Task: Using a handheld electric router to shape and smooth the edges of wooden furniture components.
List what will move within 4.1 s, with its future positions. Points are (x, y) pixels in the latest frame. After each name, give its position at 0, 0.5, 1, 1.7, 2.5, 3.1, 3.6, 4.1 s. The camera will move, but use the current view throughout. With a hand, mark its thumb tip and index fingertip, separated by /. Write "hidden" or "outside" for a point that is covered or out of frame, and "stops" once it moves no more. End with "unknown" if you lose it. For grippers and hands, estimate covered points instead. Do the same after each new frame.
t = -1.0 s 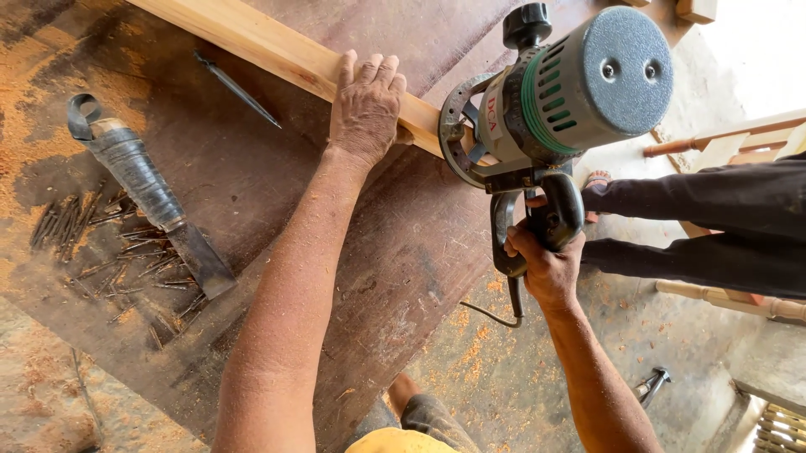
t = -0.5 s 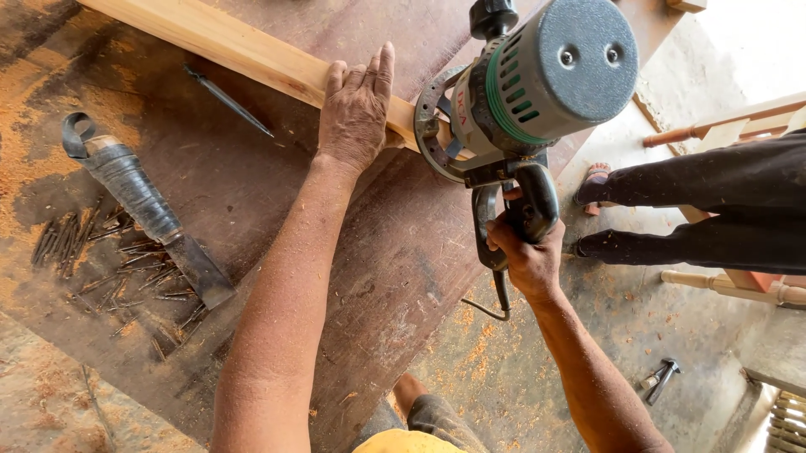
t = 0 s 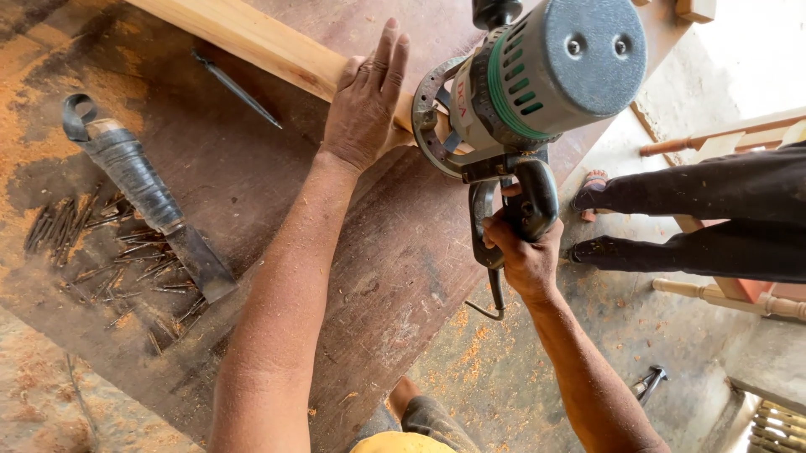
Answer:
gray and green electric router: (529, 97) (521, 90) (515, 86) (530, 73) (666, 166) (668, 171) (646, 158) hidden
long wooden plank: (290, 55) (296, 66) (291, 59) (285, 41) (305, 86) (317, 133) (402, 194) (494, 141)
left hand: (407, 122)/(392, 45) (424, 144)/(405, 51) (399, 110)/(404, 46) (422, 141)/(405, 38) (418, 206)/(344, 189) (429, 229)/(367, 226) (476, 351)/(419, 295) (429, 285)/(414, 260)
right hand: (489, 223)/(503, 193) (484, 219)/(498, 189) (479, 217)/(493, 185) (518, 200)/(530, 178) (695, 256)/(687, 231) (690, 246)/(676, 217) (681, 236)/(662, 205) unknown

